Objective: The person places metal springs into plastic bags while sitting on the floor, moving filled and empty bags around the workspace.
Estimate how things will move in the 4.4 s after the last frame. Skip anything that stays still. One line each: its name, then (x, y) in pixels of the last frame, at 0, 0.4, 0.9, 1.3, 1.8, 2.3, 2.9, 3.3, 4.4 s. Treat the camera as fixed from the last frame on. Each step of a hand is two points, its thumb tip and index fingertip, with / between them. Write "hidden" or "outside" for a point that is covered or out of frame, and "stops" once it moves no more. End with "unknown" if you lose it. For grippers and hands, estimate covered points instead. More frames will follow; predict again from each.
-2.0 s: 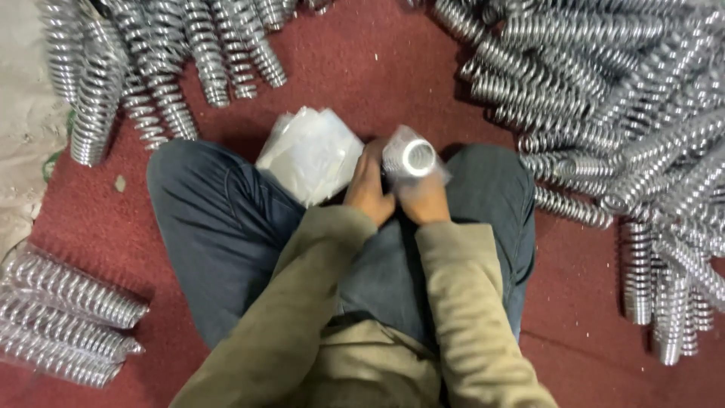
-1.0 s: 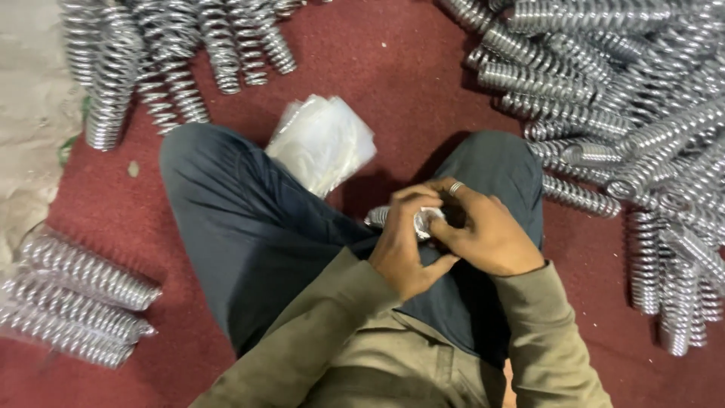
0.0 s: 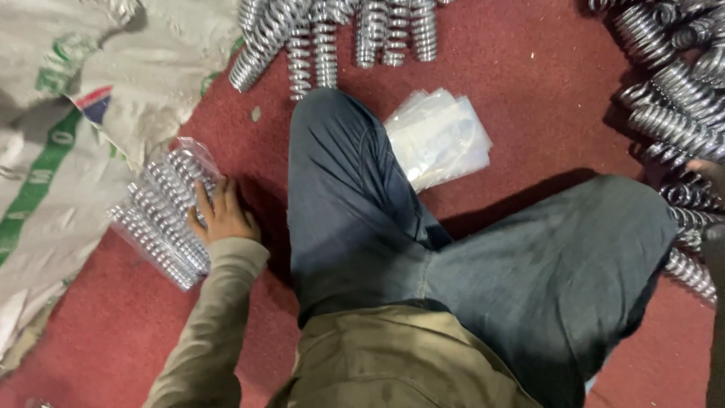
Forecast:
metal spring in clear bag: (202, 181) (228, 173) stops
bunch of bagged springs: (162, 227) (162, 227) (162, 227) (162, 227) (162, 227) (162, 227) (162, 227) (162, 227) (194, 214)
metal spring: hidden (675, 109) (525, 144) (539, 154) (539, 154) (509, 152) (535, 156) (539, 196) (163, 167)
clear plastic bag: hidden hidden (443, 43) (511, 232) (461, 250) (486, 153) (531, 160) (534, 197) (163, 168)
left hand: (244, 217)/(231, 181) (417, 124)/(406, 109) (416, 51)/(418, 47) (460, 161)/(496, 170) (496, 186)/(503, 195) (480, 158)/(469, 130) (510, 206)/(505, 157) (583, 214)/(564, 222) (233, 165)/(231, 150)
right hand: (683, 147)/(694, 144) (674, 129)/outside (516, 162)/(548, 125) (620, 169)/(591, 182) (537, 216)/(526, 213) (518, 158)/(519, 158) (534, 197)/(532, 168) (592, 217)/(624, 201) (673, 159)/(698, 146)

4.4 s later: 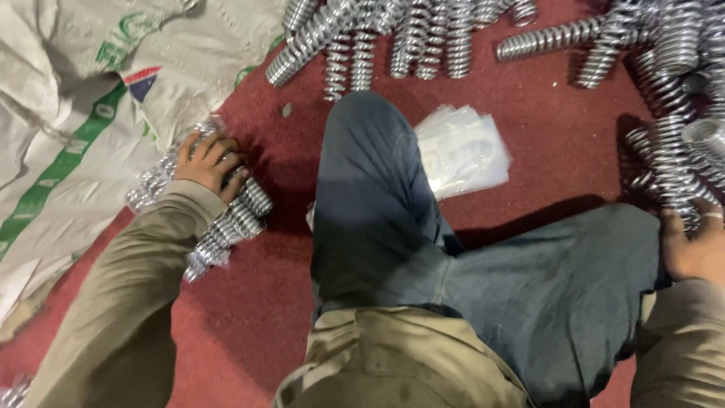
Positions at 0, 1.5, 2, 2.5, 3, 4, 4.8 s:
metal spring: (677, 187) (575, 195) (575, 195) (575, 195) (545, 183) (557, 236) (144, 246)
clear plastic bag: hidden (561, 145) (522, 330) (506, 259) (537, 188) (534, 235) (142, 246)
metal spring: hidden outside outside outside outside outside (681, 193)
left hand: (245, 173)/(244, 158) (549, 132)/(542, 125) (527, 284)/(534, 281) (551, 163)/(538, 173) (496, 167)/(519, 155) (578, 276)/(598, 259) (177, 241)/(183, 232)
right hand: (669, 211)/(693, 202) (578, 150)/(643, 117) (614, 262)/(588, 273) (588, 188)/(582, 187) (534, 193)/(539, 180) (559, 255)/(581, 219) (673, 225)/outside

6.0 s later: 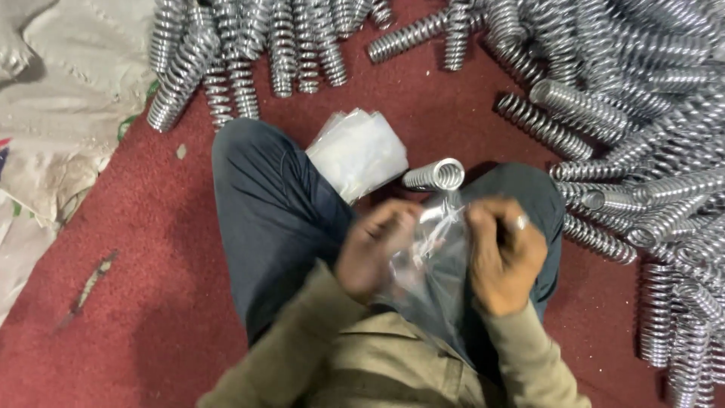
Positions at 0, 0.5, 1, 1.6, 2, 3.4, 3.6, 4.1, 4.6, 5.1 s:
metal spring: (434, 176) (434, 176) (429, 184) (425, 166) (424, 212) hidden hidden hidden hidden hidden
clear plastic bag: (431, 266) (434, 256) (454, 183) (425, 172) (424, 213) hidden hidden hidden hidden hidden
metal spring: hidden hidden hidden hidden hidden (505, 184) (418, 174) (417, 172) (417, 172) (420, 160)
clear plastic bag: hidden hidden hidden hidden hidden hidden (337, 121) (419, 232) (412, 292) (407, 160)
left hand: (407, 214)/(422, 212) (428, 169)/(430, 172) (397, 178)/(403, 156) (418, 221)/(409, 173) (463, 223)/(457, 223) (353, 140)/(329, 102) (309, 101)/(309, 102) (380, 193)/(399, 167) (394, 198)/(405, 228) (404, 180)/(387, 164)
right hand: (475, 204)/(470, 215) (469, 177)/(468, 175) (432, 171)/(438, 166) (432, 199)/(427, 184) (458, 225)/(469, 181) (520, 230)/(527, 171) (423, 178)/(441, 157) (465, 169)/(460, 172) (428, 234)/(428, 241) (423, 168)/(422, 166)

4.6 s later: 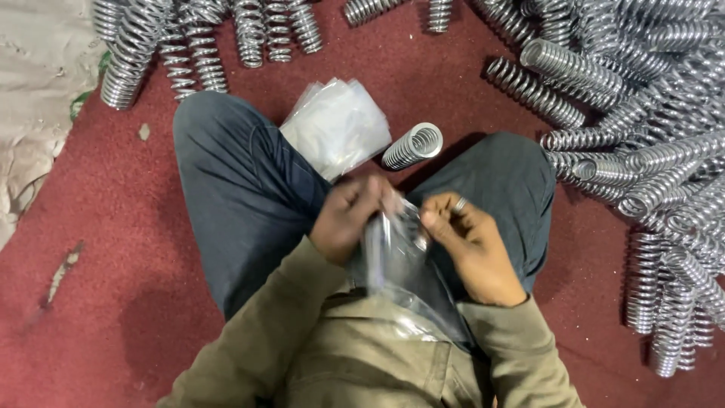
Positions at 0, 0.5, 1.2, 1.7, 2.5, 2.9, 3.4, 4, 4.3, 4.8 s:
metal spring: (412, 146) (412, 134) (416, 136) (411, 189) (28, 366) hidden hidden hidden hidden hidden
clear plastic bag: (406, 272) (398, 134) (413, 141) (409, 191) (28, 366) hidden hidden hidden hidden hidden
metal spring: hidden hidden hidden hidden (599, 25) (517, 52) (427, 124) (427, 124) (427, 124) (441, 120)
clear plastic bag: hidden hidden hidden hidden hidden (325, 97) (386, 139) (380, 228) (405, 207) (453, 132)
left hand: (384, 175)/(397, 207) (396, 155)/(377, 139) (412, 197)/(393, 143) (456, 226)/(451, 171) (169, 236)/(146, 210) (330, 104)/(308, 83) (355, 84)/(366, 81) (390, 146)/(400, 187) (402, 123)/(397, 127) (416, 160)/(411, 120)
right hand: (421, 213)/(422, 220) (415, 142)/(414, 141) (425, 154)/(415, 145) (433, 200)/(413, 161) (574, 40)/(614, 9) (557, 35)/(565, 10) (422, 112)/(449, 90) (434, 194)/(430, 194) (436, 131)/(434, 126) (422, 157)/(436, 139)

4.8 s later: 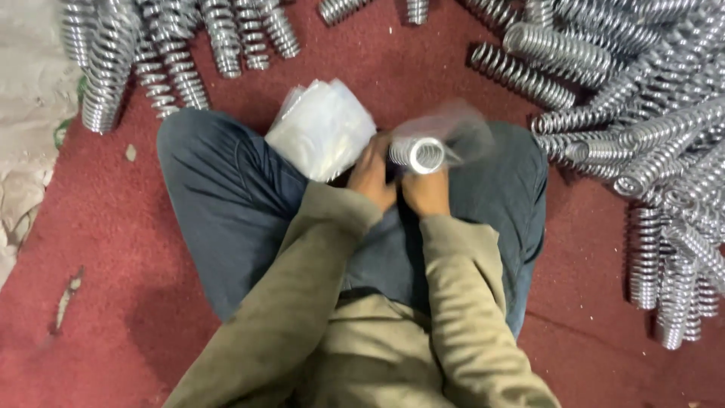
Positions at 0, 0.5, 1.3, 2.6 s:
metal spring: (417, 154) (354, 212) (158, 230) hidden
clear plastic bag: (439, 142) (404, 175) (167, 221) hidden
left hand: (404, 172)/(395, 132) (404, 198)/(401, 152) (232, 268)/(141, 232) (325, 153)/(326, 140)
right hand: (409, 170)/(423, 149) (414, 164)/(409, 158) (359, 264)/(365, 207) (369, 152)/(381, 135)

